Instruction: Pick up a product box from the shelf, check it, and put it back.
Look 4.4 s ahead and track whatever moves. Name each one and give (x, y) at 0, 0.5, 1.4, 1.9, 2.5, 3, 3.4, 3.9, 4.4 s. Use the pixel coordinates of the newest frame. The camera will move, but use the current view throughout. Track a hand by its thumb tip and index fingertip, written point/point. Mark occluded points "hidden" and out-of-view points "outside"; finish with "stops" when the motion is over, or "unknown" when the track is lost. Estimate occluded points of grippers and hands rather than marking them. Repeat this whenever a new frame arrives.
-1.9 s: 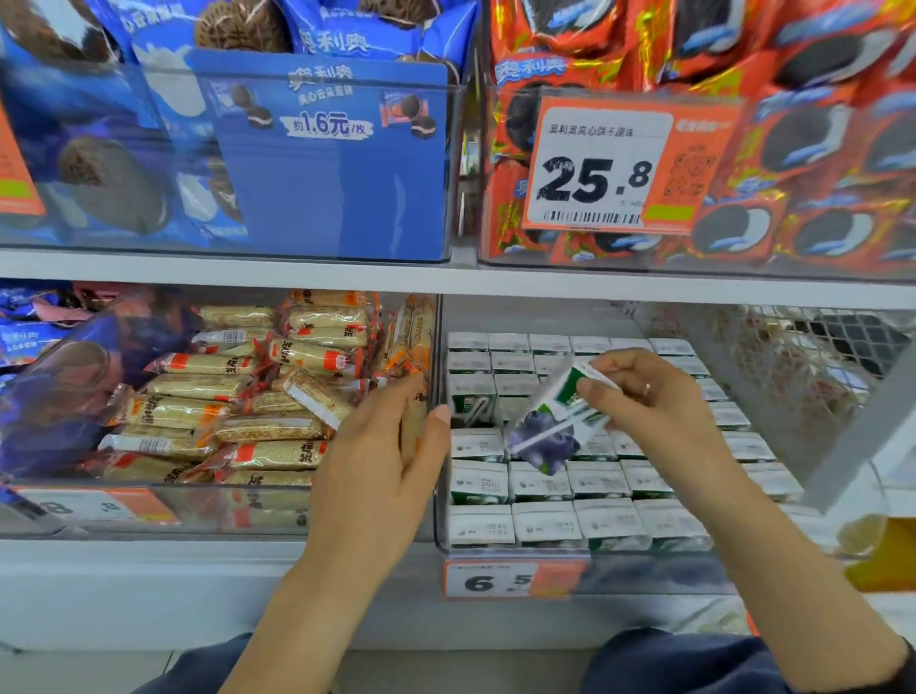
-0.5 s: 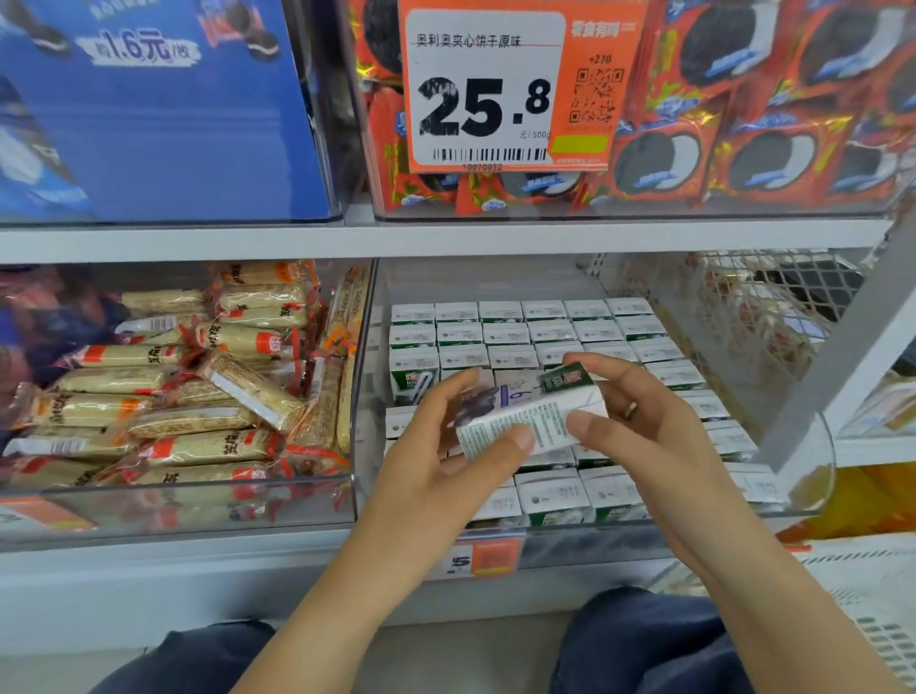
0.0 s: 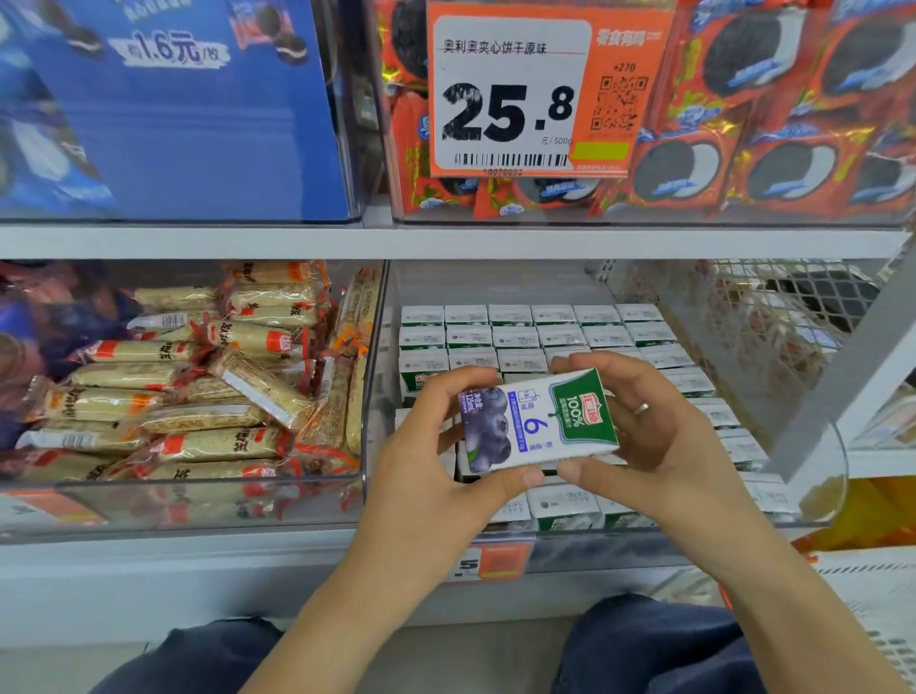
small blueberry juice carton: (538, 421) (532, 423) (498, 407) (511, 394) (456, 418) (403, 349) (406, 372) (416, 391) (419, 390)
left hand: (548, 476)/(510, 380) (485, 453)/(503, 377) (523, 421)/(496, 369) (514, 420)/(491, 362) (471, 448)/(478, 374) (401, 407)/(365, 323) (400, 404)/(365, 325) (395, 401)/(359, 325) (393, 394)/(355, 318)
right hand: (557, 472)/(567, 371) (539, 467)/(575, 390) (536, 419)/(534, 373) (535, 446)/(539, 433) (462, 450)/(450, 343) (428, 358)/(411, 305) (430, 387)/(405, 339) (440, 386)/(421, 372) (414, 367)/(412, 332)

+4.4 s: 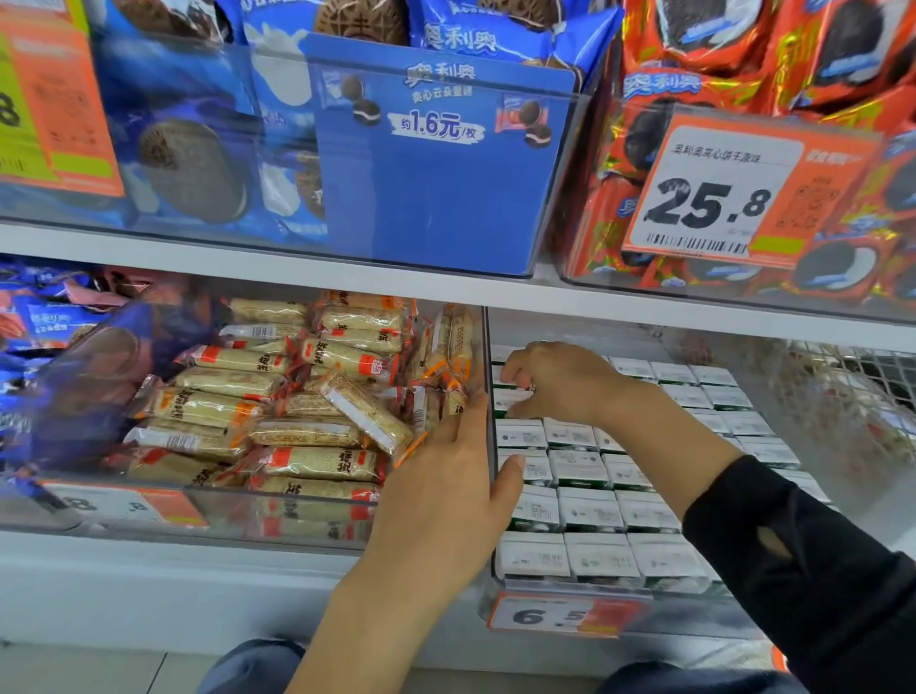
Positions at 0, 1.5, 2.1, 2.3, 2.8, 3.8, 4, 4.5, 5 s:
small blueberry juice carton: (512, 401) (536, 385) (705, 504) (719, 512) (687, 471) (669, 451) (676, 456) (679, 470) (702, 457)
left hand: (521, 437)/(484, 358) (525, 438)/(487, 363) (652, 462)/(645, 408) (706, 485)/(676, 451) (701, 498)/(655, 420) (642, 457)/(637, 451) (641, 454)/(648, 442) (657, 464)/(625, 434) (663, 467)/(626, 422)
right hand: (503, 406)/(499, 372) (530, 374)/(538, 345) (688, 438)/(699, 463) (703, 447)/(688, 457) (679, 463)/(649, 416) (678, 456)/(630, 427) (671, 459)/(643, 428) (615, 491)/(638, 427) (672, 485)/(655, 442)

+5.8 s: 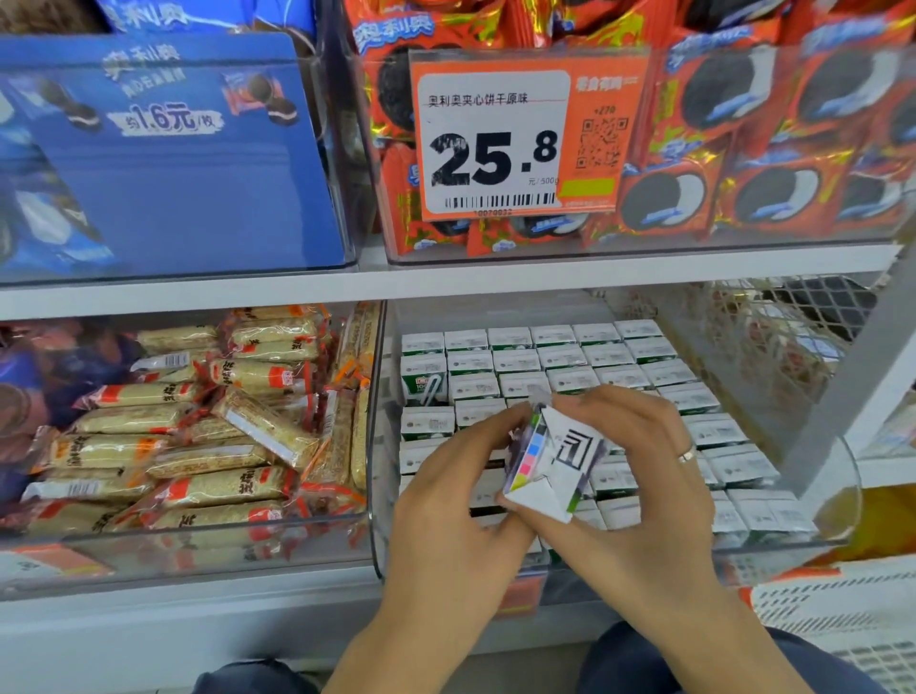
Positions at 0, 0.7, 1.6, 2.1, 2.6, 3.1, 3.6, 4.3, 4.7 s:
small blueberry juice carton: (551, 462) (576, 428) (470, 378) (423, 364) (421, 385) stops
small blueberry juice carton: (424, 366) (424, 366) (424, 366) (424, 366) (424, 366) (427, 363) (431, 359) (537, 426) (513, 438)
left hand: (536, 492)/(527, 403) (557, 477)/(544, 407) (395, 422)/(372, 354) (398, 426)/(356, 357) (400, 425)/(358, 357) (394, 426)/(356, 355) (388, 421)/(358, 349) (459, 422)/(453, 354) (530, 473)/(510, 411)
right hand: (514, 478)/(557, 387) (629, 383)/(575, 391) (482, 415)/(505, 360) (430, 368)/(434, 327) (428, 395)/(424, 363) (413, 367)/(417, 350) (410, 373)/(416, 348) (563, 378)/(548, 389) (563, 408)/(530, 377)

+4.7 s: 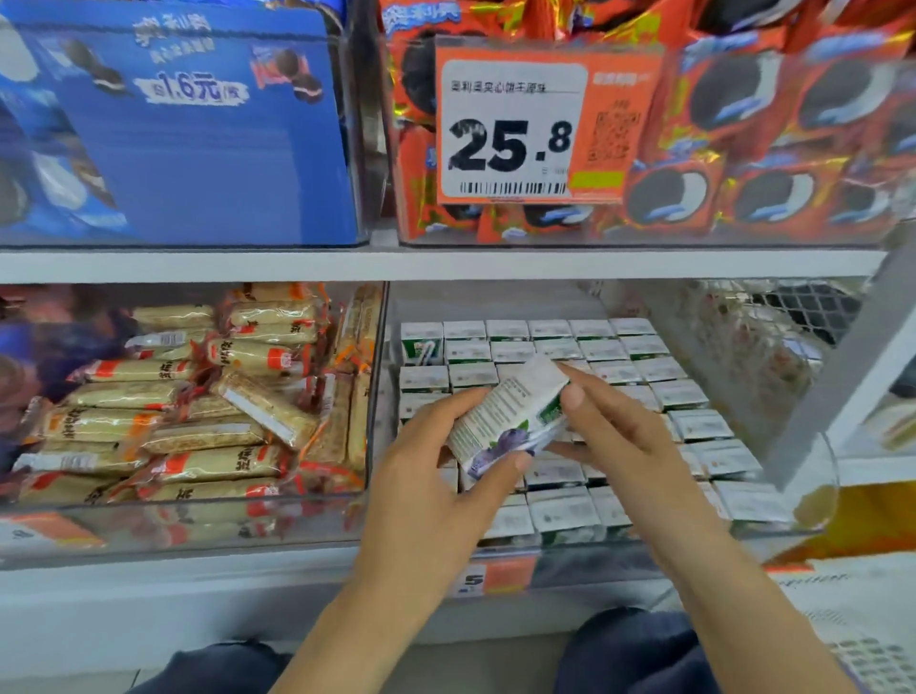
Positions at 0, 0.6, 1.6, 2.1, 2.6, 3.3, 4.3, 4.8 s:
small blueberry juice carton: (512, 421) (524, 432) (509, 422) (497, 409) (525, 426) (521, 468) (542, 412) (483, 411)
left hand: (528, 455)/(511, 395) (525, 465)/(511, 392) (516, 422)/(490, 376) (529, 431)/(474, 369) (521, 482)/(496, 393) (485, 490)/(518, 412) (549, 469)/(511, 363) (507, 458)/(475, 384)
right hand: (562, 392)/(530, 363) (518, 430)/(522, 374) (500, 444)/(514, 396) (512, 467)/(511, 388) (549, 479)/(559, 368) (506, 494)/(509, 404) (566, 396)/(547, 385) (537, 408)/(513, 375)

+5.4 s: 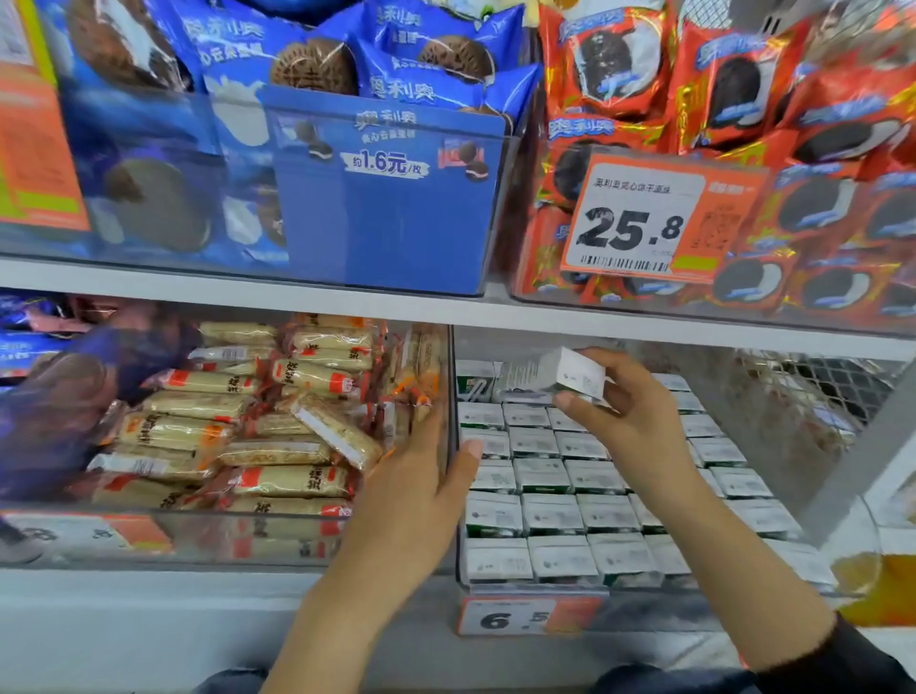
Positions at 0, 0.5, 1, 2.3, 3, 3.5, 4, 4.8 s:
small blueberry juice carton: (551, 378) (486, 368) (478, 391) stops
small blueberry juice carton: (477, 371) (477, 371) (477, 371) (496, 351) (631, 479) (620, 466) stops
left hand: (485, 439)/(455, 371) (489, 440)/(459, 374) (487, 440)/(453, 377) (485, 430)/(452, 371) (626, 502)/(631, 448) (630, 498)/(620, 448) (622, 504)/(605, 440) (606, 535)/(587, 453)
right hand: (557, 397)/(571, 359) (474, 374)/(481, 338) (492, 376)/(481, 372) (523, 334)/(519, 347) (654, 431)/(639, 428) (660, 448)/(636, 405) (630, 475)/(624, 422) (639, 522)/(648, 429)

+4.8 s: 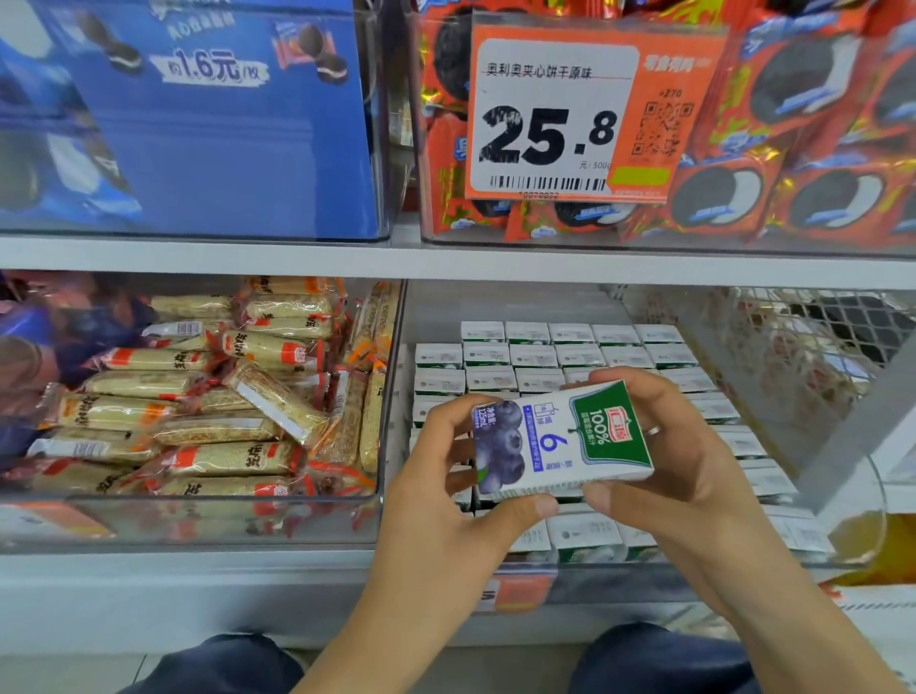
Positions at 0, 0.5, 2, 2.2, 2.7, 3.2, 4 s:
small blueberry juice carton: (561, 439) (558, 445) (534, 437) (546, 437) (546, 440) (591, 458) (597, 408)
left hand: (552, 508)/(519, 419) (577, 490)/(534, 391) (510, 441)/(503, 405) (533, 454)/(522, 394) (520, 448)/(535, 399) (565, 505)/(564, 433) (567, 480)/(535, 398)
right hand: (579, 496)/(588, 388) (555, 450)/(575, 398) (569, 467)/(570, 396) (584, 464)/(586, 394) (569, 476)/(600, 409) (573, 478)/(586, 409) (642, 452)/(657, 382)

